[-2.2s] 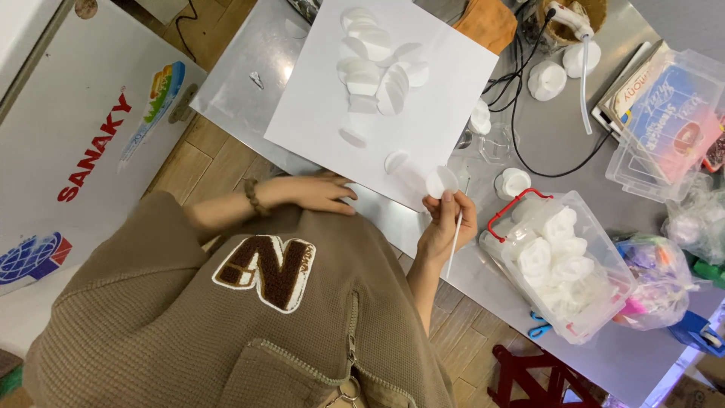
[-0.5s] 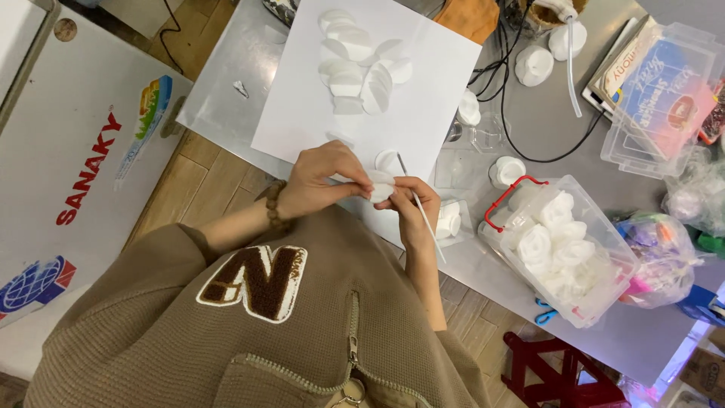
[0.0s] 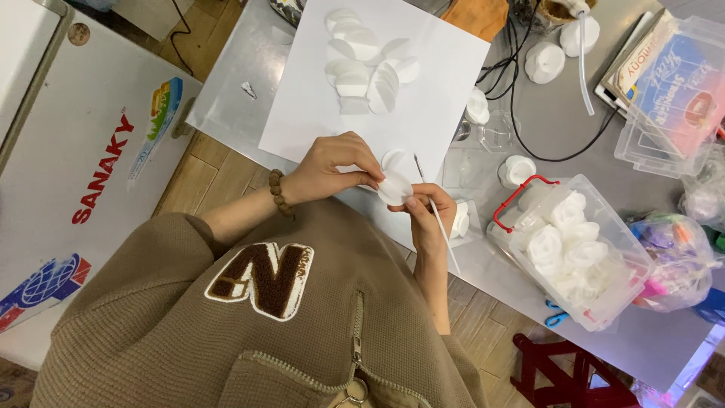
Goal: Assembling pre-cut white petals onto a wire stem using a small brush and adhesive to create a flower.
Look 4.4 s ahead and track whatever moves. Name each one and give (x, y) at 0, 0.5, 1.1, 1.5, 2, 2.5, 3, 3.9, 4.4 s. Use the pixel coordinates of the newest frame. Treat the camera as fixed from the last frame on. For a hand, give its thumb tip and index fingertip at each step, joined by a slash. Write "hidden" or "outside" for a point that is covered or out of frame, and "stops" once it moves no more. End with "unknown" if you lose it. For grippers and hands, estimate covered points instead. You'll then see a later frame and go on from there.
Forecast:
thin white-handled brush: (437, 215) (433, 210) (434, 213) (429, 210) (434, 208) (427, 208) (417, 199) (420, 211) (436, 209)
round white petal: (394, 188) (394, 183) (395, 184) (392, 198) (394, 193) (400, 204) (401, 201) (389, 191) (407, 180)
left hand: (376, 185)/(379, 176) (381, 186)/(388, 164) (381, 177)/(388, 168) (384, 190)/(387, 186) (384, 183)/(388, 182) (384, 190)/(393, 190) (389, 185)/(396, 185) (388, 180)/(391, 174) (398, 202)/(392, 178)
right hand: (411, 197)/(407, 189) (403, 191)/(405, 189) (404, 191)/(407, 189) (406, 210)/(407, 197) (405, 196)/(411, 196) (415, 209)/(413, 203) (424, 211)/(412, 199) (388, 196)/(394, 192) (413, 182)/(413, 183)

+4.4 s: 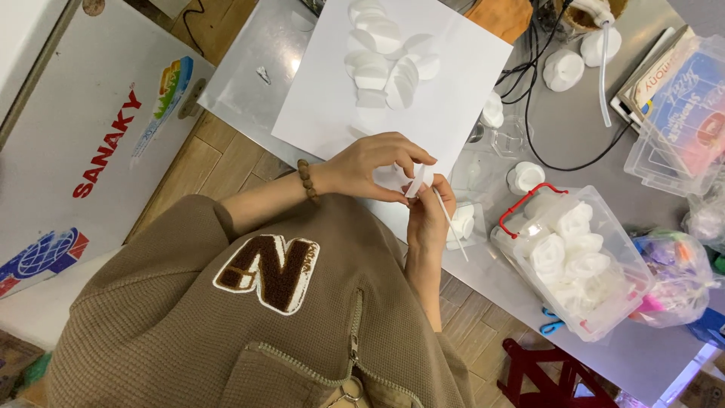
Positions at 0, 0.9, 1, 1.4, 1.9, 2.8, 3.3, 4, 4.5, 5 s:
thin white-handled brush: (444, 210) (430, 218) (432, 216) (438, 208) (437, 207) (542, 190) (528, 172) (442, 216) (430, 204) (442, 207)
round white petal: (417, 179) (414, 171) (419, 170) (424, 166) (424, 167) (392, 144) (390, 149) (403, 146) (406, 152) (413, 158)
left hand: (407, 201)/(403, 177) (406, 174)/(399, 162) (409, 170)/(401, 164) (413, 166)/(402, 164) (414, 168)/(400, 165) (383, 137)/(372, 139) (380, 143)/(369, 145) (392, 142)/(382, 139) (398, 153)/(386, 150) (400, 164)/(397, 161)
right hand: (422, 181)/(422, 183) (415, 176)/(421, 178) (418, 176)/(424, 176) (421, 171)/(426, 174) (420, 167)/(424, 172) (538, 178)/(537, 171) (521, 156)/(517, 154) (433, 185)/(444, 188) (409, 164)/(425, 169) (418, 169)/(437, 178)

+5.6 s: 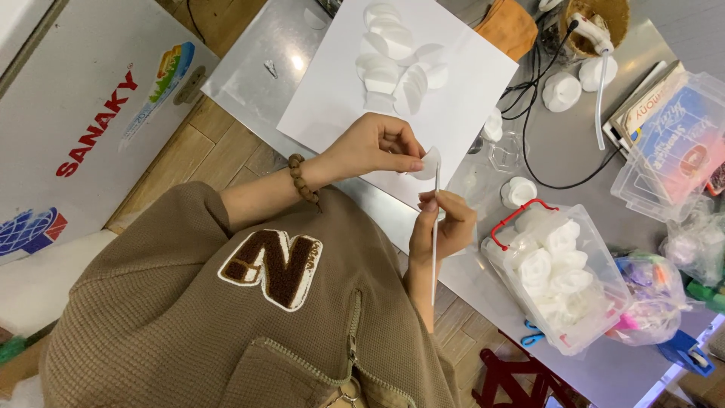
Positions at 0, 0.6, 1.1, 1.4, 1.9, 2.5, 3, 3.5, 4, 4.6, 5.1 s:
thin white-handled brush: (435, 232) (430, 221) (423, 223) (419, 222) (449, 217) (451, 211) (452, 214) (516, 184) (519, 179) (484, 258) (479, 259)
round white petal: (427, 163) (430, 162) (429, 154) (426, 146) (433, 169) (435, 173) (438, 167) (404, 150) (412, 157) (427, 189) (429, 187)
left hand: (416, 167)/(413, 160) (418, 168)/(422, 153) (417, 159)/(421, 142) (416, 152)/(419, 134) (418, 172)/(416, 161) (426, 173)/(428, 167) (425, 169)/(431, 161) (397, 142)/(400, 140) (400, 151)/(403, 149) (415, 174)/(421, 178) (417, 172)/(423, 175)
right hand: (430, 197)/(439, 199) (429, 185)/(436, 188) (422, 186)/(426, 188) (416, 190)/(421, 191) (438, 180)/(446, 176) (430, 181)/(439, 183) (446, 190)/(442, 177) (519, 177)/(517, 172) (515, 170)/(513, 166) (478, 243)/(477, 220) (474, 242)/(471, 222)

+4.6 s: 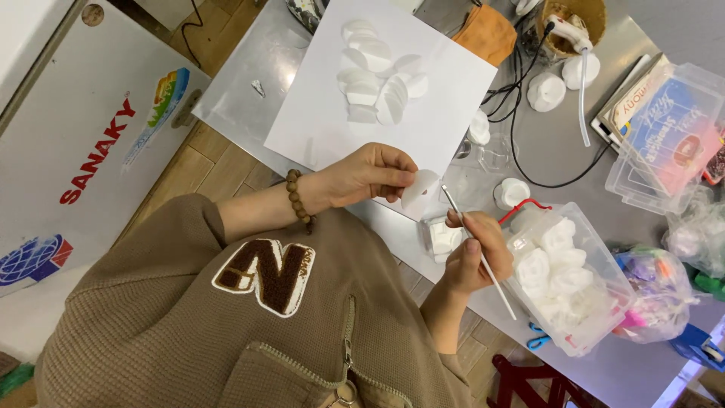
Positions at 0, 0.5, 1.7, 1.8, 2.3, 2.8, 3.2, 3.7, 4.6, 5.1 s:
thin white-handled brush: (479, 253) (474, 254) (458, 265) (466, 264) (468, 254) (433, 176) (435, 183) (451, 207) (443, 220) (453, 209)
round white petal: (420, 189) (422, 187) (423, 178) (423, 178) (423, 177) (406, 148) (407, 165) (422, 188) stops
folded white petal piece: (400, 171) (400, 171) (400, 171) (400, 171) (400, 171) (400, 171) (410, 176) (420, 196) (419, 190) (413, 188)
left hand: (408, 175)/(414, 179) (409, 173)/(416, 176) (411, 166)/(417, 170) (411, 168)/(418, 169) (411, 166)/(417, 170) (392, 139)/(396, 137) (397, 154)/(398, 153) (415, 184)/(414, 180) (417, 190)/(413, 185) (416, 195)/(414, 188)
right hand: (472, 238)/(470, 216) (468, 237)/(464, 218) (442, 243)/(434, 228) (451, 248)/(440, 230) (462, 240)/(452, 222) (390, 186)/(431, 153) (395, 182)/(427, 161) (402, 198)/(449, 186) (406, 200)/(452, 195) (406, 205)/(457, 187)

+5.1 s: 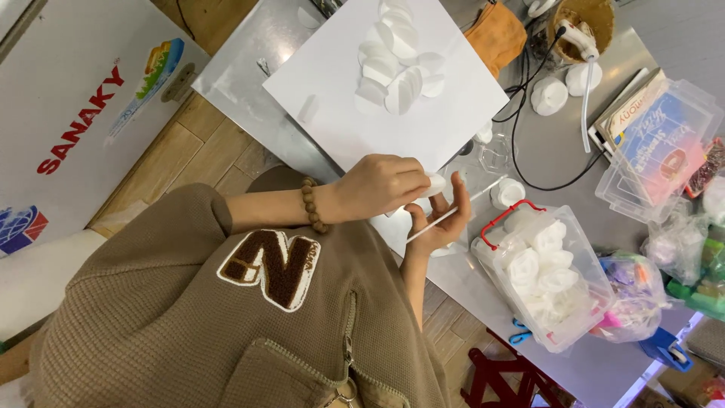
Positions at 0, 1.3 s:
thin white-handled brush: (455, 209) (455, 223)
round white petal: (432, 185) (445, 198)
folded white petal piece: (432, 188) (444, 200)
left hand: (422, 193)/(422, 185) (434, 202)/(452, 199)
right hand: (409, 202)/(461, 186) (434, 201)/(444, 200)

